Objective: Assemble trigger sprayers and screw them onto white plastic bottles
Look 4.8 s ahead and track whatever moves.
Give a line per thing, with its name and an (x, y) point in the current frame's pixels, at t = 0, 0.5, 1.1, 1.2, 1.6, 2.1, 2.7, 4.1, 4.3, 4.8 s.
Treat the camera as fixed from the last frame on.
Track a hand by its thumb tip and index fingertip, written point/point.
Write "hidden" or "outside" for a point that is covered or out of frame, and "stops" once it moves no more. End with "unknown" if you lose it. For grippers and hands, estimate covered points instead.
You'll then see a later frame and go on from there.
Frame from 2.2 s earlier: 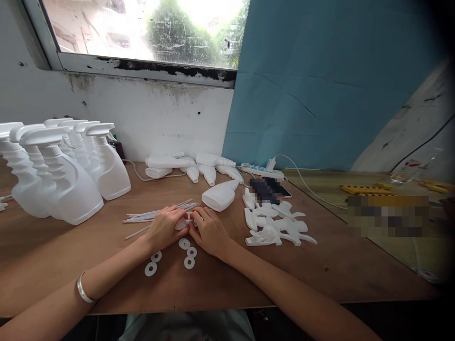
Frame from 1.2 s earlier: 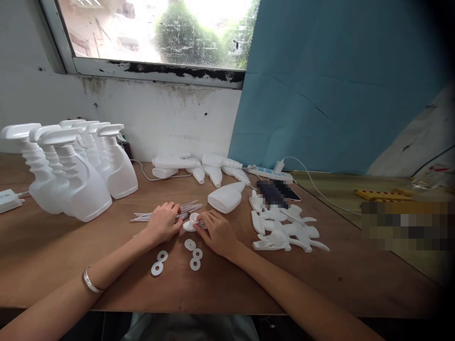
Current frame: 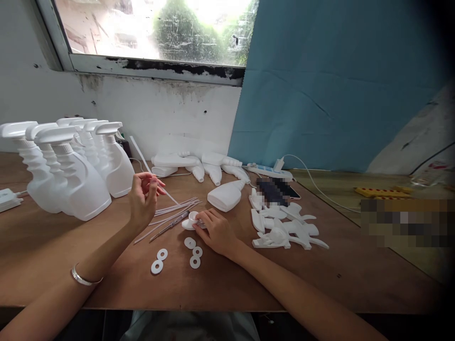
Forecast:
thin white dip tube: (151, 173) (158, 179) (160, 180) (160, 180) (161, 180) (162, 180) (186, 173) (198, 176) stops
left hand: (157, 178)/(155, 178) (162, 184)/(162, 182) (168, 189)/(168, 186) (173, 193)/(172, 189) (191, 209)/(191, 211) (190, 209)/(193, 212) (195, 213)/(191, 216) (196, 212)/(189, 218) stops

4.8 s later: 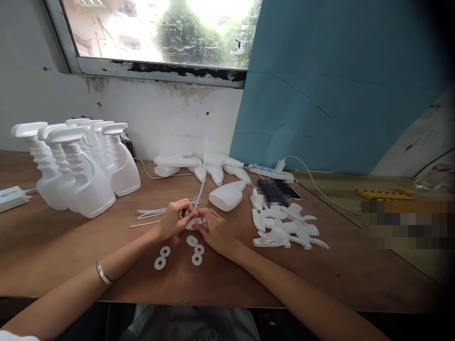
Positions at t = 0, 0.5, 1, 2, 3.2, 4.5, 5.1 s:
white trigger sprayer head: (196, 223) (192, 222) (194, 220) (194, 223) (193, 221) (199, 219) (172, 195)
thin white dip tube: (203, 177) (197, 176) (194, 174) (192, 174) (193, 175) (187, 179) (106, 168)
left hand: (197, 211)/(190, 218) (184, 205)/(181, 210) (195, 221)/(198, 213) (197, 211)/(194, 214) (199, 224)/(201, 217) (199, 219)/(200, 213) (168, 192)/(163, 184)
right hand: (195, 224)/(195, 217) (197, 224)/(194, 215) (197, 224)/(196, 214) (195, 225)/(196, 217) (199, 227)/(195, 218) (290, 183)/(292, 178) (191, 227)/(180, 215)

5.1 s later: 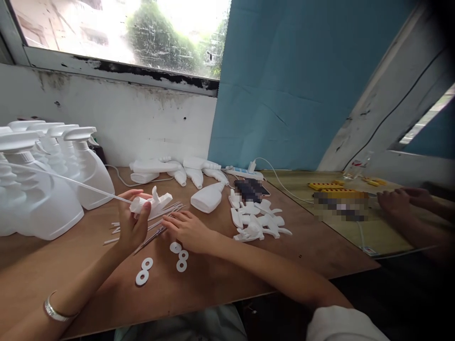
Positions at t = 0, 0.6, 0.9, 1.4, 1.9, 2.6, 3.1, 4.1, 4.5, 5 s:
white trigger sprayer head: (152, 204) (154, 203) (166, 214) (177, 230) (177, 228) (151, 203) (146, 201) (136, 202) stops
thin white dip tube: (71, 180) (103, 158) (145, 164) (169, 189) (185, 184) (178, 166) (178, 197) (171, 172) (167, 169) (168, 173)
white plastic bottle: (207, 197) (207, 197) (207, 197) (207, 197) (207, 197) (206, 196) (206, 198) (206, 192) (209, 191) (261, 166)
clear-handled screwdriver: (151, 238) (163, 229) (167, 229) hidden hidden (171, 226) stops
left hand: (148, 201)/(141, 193) (157, 200)/(152, 198) (167, 211)/(164, 210) (183, 236)/(182, 231) (184, 239)/(181, 230) (159, 200)/(152, 199) (146, 192)/(147, 196) (135, 192)/(140, 194) (133, 192)/(137, 193) (131, 191)/(134, 195)
right hand: (174, 233)/(162, 223) (182, 226)/(177, 227) (183, 225)/(177, 221) (176, 227)/(178, 230) (178, 222)/(179, 226) (196, 212)/(194, 197) (193, 216)/(196, 201) (201, 204)/(199, 198) (208, 196)/(209, 180) (285, 167)/(289, 165)

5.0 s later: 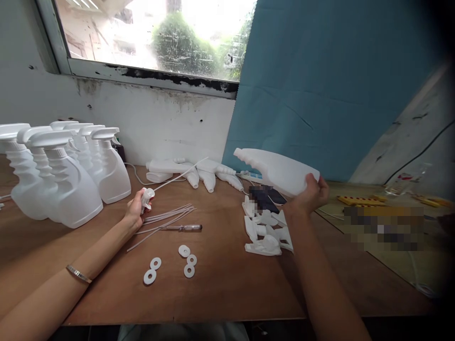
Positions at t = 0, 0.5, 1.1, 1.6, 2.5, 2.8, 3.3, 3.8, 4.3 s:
white trigger sprayer head: (147, 198) (150, 199) (150, 198) (149, 198) (159, 202) (159, 204) stops
thin white dip tube: (182, 174) (182, 183) (182, 185) (182, 184) hidden hidden hidden hidden hidden
white plastic bottle: (282, 172) (263, 179) (260, 180) (262, 180) (212, 197) (211, 199) (208, 201) stops
left hand: (146, 189)/(149, 193) (149, 189)/(151, 195) (150, 189)/(150, 194) (148, 188)/(148, 193) (162, 191)/(163, 198) (167, 194)/(166, 199) stops
right hand: (312, 175)/(317, 173) (290, 176)/(294, 174) (286, 178)/(290, 175) (289, 179)/(294, 176) (237, 190)/(243, 181) (236, 193)/(241, 185) (235, 195)/(238, 190) (233, 196)/(235, 195) (232, 197)/(234, 195)

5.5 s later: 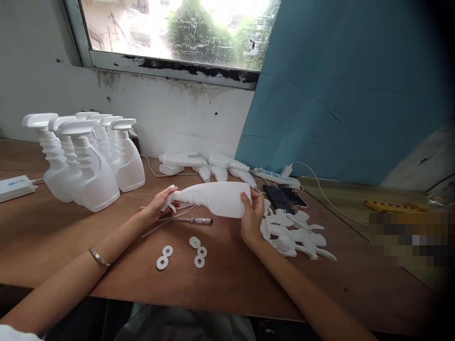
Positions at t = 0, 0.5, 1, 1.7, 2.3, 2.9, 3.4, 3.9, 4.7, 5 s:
white trigger sprayer head: (171, 200) (171, 198) (161, 193) (159, 188) (162, 186) (161, 186) (158, 186) (159, 190) (179, 151) (179, 149)
white plastic bottle: (219, 199) (219, 199) (207, 192) (212, 191) (216, 191) (214, 192) (211, 195) (207, 203) (188, 229) (186, 228)
left hand: (178, 188)/(178, 192) (178, 189)/(178, 191) (169, 183)/(169, 187) (167, 180)/(167, 182) (172, 181)/(168, 184) (172, 183)/(168, 182) (167, 178)/(164, 186) (165, 178)/(163, 183) (197, 162)/(196, 168) (199, 164)/(201, 161)
right hand: (245, 194)/(248, 191) (245, 194)/(248, 192) (242, 205)/(236, 182) unknown

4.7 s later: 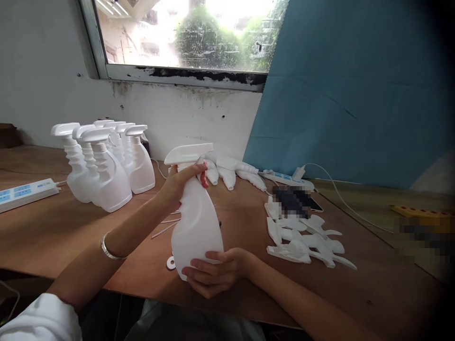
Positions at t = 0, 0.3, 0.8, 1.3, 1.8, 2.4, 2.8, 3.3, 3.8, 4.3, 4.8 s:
white trigger sprayer head: (188, 155) (189, 153) (203, 139) (121, 133) (118, 139) stops
white plastic bottle: (197, 230) (196, 229) (201, 209) (133, 178) (128, 187) stops
white ring washer: (203, 244) (203, 244) (203, 244) (203, 244) (203, 244) (203, 244) (203, 244) (203, 244) (205, 243) (205, 231) (201, 233)
white trigger sprayer head: (273, 230) (273, 230) (273, 230) (273, 230) (273, 230) (273, 230) (273, 230) (276, 229) (279, 227) (280, 230) (237, 212)
left hand: (206, 165)/(205, 171) (208, 167)/(210, 164) (210, 208)/(201, 195) (144, 174)/(130, 168) (144, 181)/(115, 160) (199, 212)/(201, 208) (200, 223)/(202, 219) (206, 237)/(208, 232) (207, 248)/(208, 239) (207, 233)/(208, 235) (206, 217)/(211, 213)
right hand: (201, 282)/(194, 288) (199, 279)/(192, 283) (196, 258)/(189, 258) (203, 239)/(196, 235) (205, 236)/(197, 231) (215, 224)/(209, 214) (236, 213)/(230, 209) (259, 219)/(257, 216) (262, 220)/(257, 219) (260, 221)/(255, 217) (230, 224)/(225, 226)

